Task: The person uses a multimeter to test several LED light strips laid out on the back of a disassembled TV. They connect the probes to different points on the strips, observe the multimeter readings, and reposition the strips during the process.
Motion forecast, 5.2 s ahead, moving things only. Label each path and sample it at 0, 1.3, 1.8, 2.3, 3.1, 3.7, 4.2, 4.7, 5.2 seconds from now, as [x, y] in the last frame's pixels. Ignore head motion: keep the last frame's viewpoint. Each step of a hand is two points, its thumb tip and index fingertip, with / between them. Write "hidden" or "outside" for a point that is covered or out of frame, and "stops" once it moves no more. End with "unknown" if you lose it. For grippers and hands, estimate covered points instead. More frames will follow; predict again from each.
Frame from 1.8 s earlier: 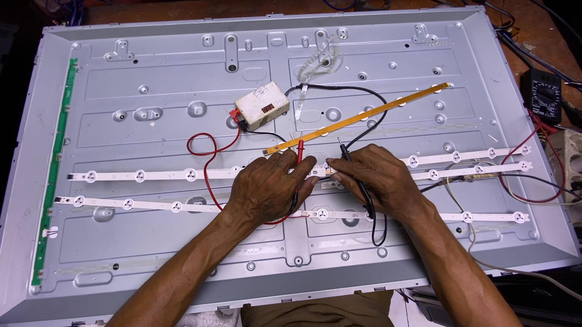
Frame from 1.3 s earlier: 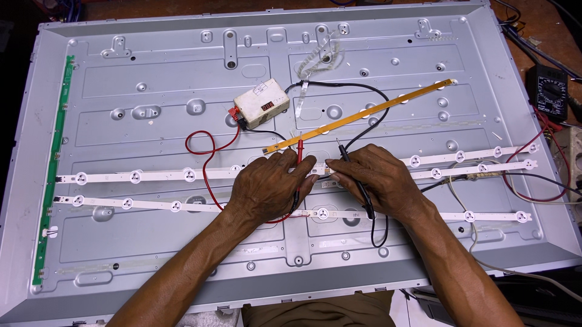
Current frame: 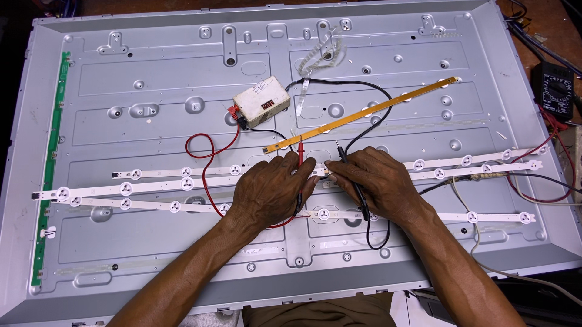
red test probe: [300, 162] [302, 163] [297, 168] [294, 171] [287, 159] [280, 165] [290, 167] [260, 174] [139, 214]
black test probe: [351, 174] [347, 178] [342, 181] [349, 180] [374, 146] [361, 156] [373, 159] [308, 190] [252, 170]
white LED strip: [182, 183] [188, 184] [204, 189] [211, 195] [246, 180] [237, 199] [247, 188] [223, 191] [235, 187]
white LED strip with forked end: [438, 163] [437, 164] [434, 165] [442, 165] [462, 119] [456, 121] [468, 122] [422, 138] [375, 151]
left hand: [315, 182]/[310, 165] [314, 184]/[311, 167] [308, 187]/[306, 170] [296, 190]/[297, 177] [284, 173]/[298, 158] [272, 188]/[286, 171] [283, 178]/[302, 166] [277, 196]/[274, 171] [142, 218]/[138, 197]
right hand: [335, 175]/[327, 167] [333, 179]/[323, 170] [328, 181]/[324, 175] [332, 185]/[331, 177] [367, 152]/[360, 142] [354, 157]/[347, 149] [360, 154]/[360, 145] [290, 188]/[284, 178] [239, 169]/[228, 148]

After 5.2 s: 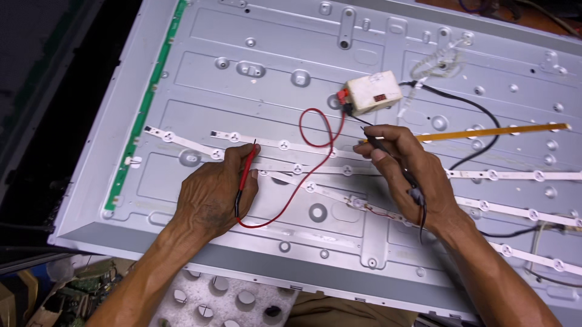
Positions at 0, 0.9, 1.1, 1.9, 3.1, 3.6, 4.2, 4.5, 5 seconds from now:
red test probe: [246, 169] [216, 192] [217, 194] [217, 192] [226, 190] [222, 188] [224, 189] [225, 188] [250, 187]
black test probe: [391, 159] [268, 173] [262, 173] [258, 169] [258, 172] [256, 149] [256, 142] [254, 150] [329, 174]
white LED strip: [364, 171] [322, 166] [322, 166] [320, 168] [341, 166] [347, 165] stops
white LED strip with forked end: [532, 175] [532, 175] [532, 175] [532, 175] [532, 175] [552, 171] [526, 171] [535, 171] [544, 172]
left hand: [250, 174]/[247, 152] [232, 182]/[217, 170] [231, 181]/[220, 171] [225, 185]/[223, 173] [230, 188]/[226, 184] [228, 190]/[221, 180] [225, 191]/[222, 183] [226, 191]/[219, 188] [251, 185]/[244, 176]
right hand: [379, 153]/[368, 130] [246, 168]/[236, 160] [242, 172]/[240, 162] [239, 169]/[236, 163] [242, 170]/[239, 162] [244, 159]/[242, 157] [242, 153]/[238, 156] [246, 158]/[238, 157] [308, 171]/[300, 162]

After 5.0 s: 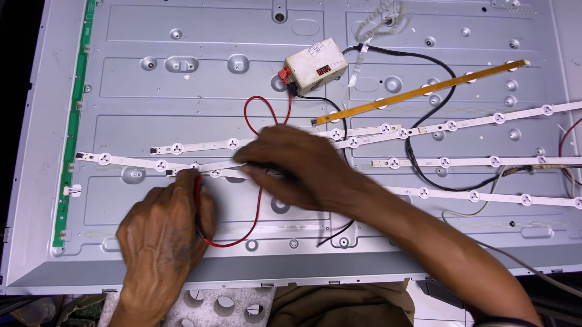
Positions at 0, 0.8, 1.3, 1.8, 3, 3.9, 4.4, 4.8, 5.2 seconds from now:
red test probe: [198, 194] [256, 228] [229, 208] [303, 172] [292, 150] [283, 146] [303, 140] [378, 132] [395, 124]
black test probe: [268, 167] [377, 155] [454, 143] [348, 97] [419, 140] [412, 156] [343, 196] [342, 209] [341, 227]
white LED strip: [291, 153] [304, 152] [339, 134] [241, 81] [216, 153] [212, 149] [238, 149] [300, 147] [309, 152]
white LED strip with forked end: [498, 118] [528, 130] [568, 120] [545, 102] [507, 119] [509, 148] [500, 140] [420, 118] [397, 116]
left hand: [198, 192]/[189, 183] [289, 219]/[254, 210] [263, 184]/[220, 182] [323, 190]/[308, 170] [306, 144]/[303, 143] [310, 138]/[289, 155] [325, 133]/[313, 136] [403, 126]/[392, 119] [424, 131]/[411, 117]
right hand: [243, 169]/[234, 160] [386, 157]/[368, 142] [445, 138]/[437, 124] [342, 97]/[334, 84] [400, 148]/[401, 123] [395, 151]/[392, 142] [331, 193]/[328, 187] [276, 205]/[276, 202] [275, 210]/[278, 213]

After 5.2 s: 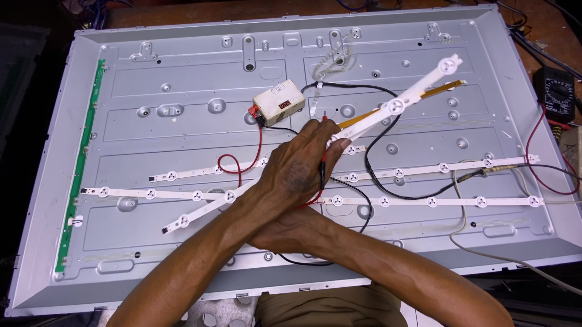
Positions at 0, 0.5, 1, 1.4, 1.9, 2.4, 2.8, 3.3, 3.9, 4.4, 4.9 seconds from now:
red test probe: [324, 141] [305, 134] [306, 152] [205, 133] [291, 177] [281, 181] [273, 177] [274, 171] [272, 158] [258, 158] [270, 165]
black test probe: [293, 231] [287, 250] [336, 144] [396, 121] [328, 84] [312, 134] [327, 143] [325, 154] [321, 149] [333, 136] [335, 160]
white LED strip: [273, 173] [253, 161] [238, 171] [276, 117] [295, 90] [279, 74] stops
white LED strip with forked end: [341, 136] [317, 132] [308, 164] [329, 122] [303, 91] [276, 82] stops
LED strip with orange backing: [373, 113] [373, 113] [373, 113] [373, 113] [373, 113] [369, 115] [374, 116] [389, 143] [390, 141] [406, 127] [394, 121]
left hand: [344, 143]/[338, 134] [324, 133]/[315, 129] [320, 157]/[315, 151] [230, 147]/[232, 118] [304, 195]/[302, 179] [290, 197]/[288, 184] [277, 192]/[278, 181] [277, 179]/[274, 163] [272, 169]/[290, 158] [262, 163]/[272, 162] [269, 182]/[276, 169]
right hand: [249, 227]/[252, 230] [284, 259]/[275, 254] [323, 166]/[320, 140] [378, 130]/[379, 122] [326, 96]/[317, 81] [315, 144]/[302, 134] [318, 144]/[312, 140] [320, 159]/[315, 157] [316, 152]/[310, 149] [326, 138]/[321, 134] [327, 171]/[322, 157]

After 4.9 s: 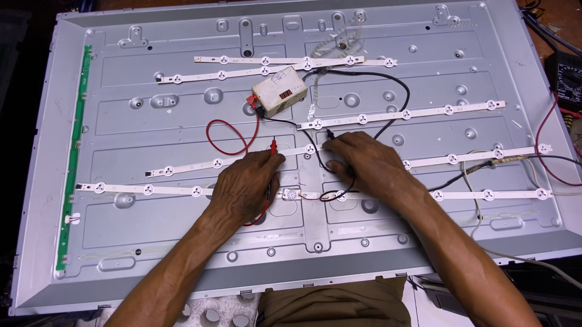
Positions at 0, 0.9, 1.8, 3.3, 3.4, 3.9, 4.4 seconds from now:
red test probe: [272, 159] [264, 153] [269, 150] [254, 148] stops
black test probe: [339, 153] [330, 170] [370, 166] [378, 153] stops
white LED strip: [255, 157] [257, 159] [258, 155] [238, 163] stops
white LED strip with forked end: [447, 159] [447, 159] [448, 159] [469, 147] [469, 146] [471, 145] [467, 140]
left hand: [271, 176]/[278, 162] [273, 168]/[275, 156] [270, 165]/[275, 150] [257, 157]/[267, 154] stops
right hand: [332, 164]/[326, 149] [326, 181]/[317, 164] [360, 180]/[358, 167] [371, 155]/[365, 150] stops

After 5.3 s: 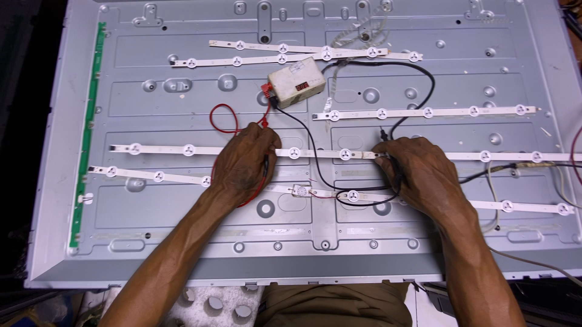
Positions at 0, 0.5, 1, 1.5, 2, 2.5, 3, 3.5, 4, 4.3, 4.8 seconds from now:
red test probe: [266, 138] [272, 142] [273, 141] [275, 144] [309, 150] [261, 176] [149, 203] [150, 198] [151, 193] stops
black test probe: [390, 156] [387, 157] [388, 158] [389, 159] [409, 149] [298, 181] [192, 173] [184, 166] stops
white LED strip: [242, 152] [248, 156] [248, 155] [252, 157] [284, 161] [265, 170] [258, 170] [254, 166] [257, 166] [256, 167] [261, 166]
white LED strip with forked end: [485, 156] [478, 157] [492, 157] [492, 157] [502, 139] [441, 152] stops
left hand: [270, 152]/[275, 148] [291, 162]/[284, 153] [291, 159]/[284, 153] [294, 159]/[286, 154] [316, 161]/[324, 153] [274, 190]/[270, 187] [153, 205]/[149, 192] [156, 196]/[156, 183] stops
right hand: [378, 160]/[373, 152] [370, 163]/[367, 152] [371, 162]/[365, 151] [376, 164]/[372, 158] [411, 163]/[401, 142] [282, 169]/[267, 145] [176, 178]/[169, 173] [170, 172]/[166, 168] stops

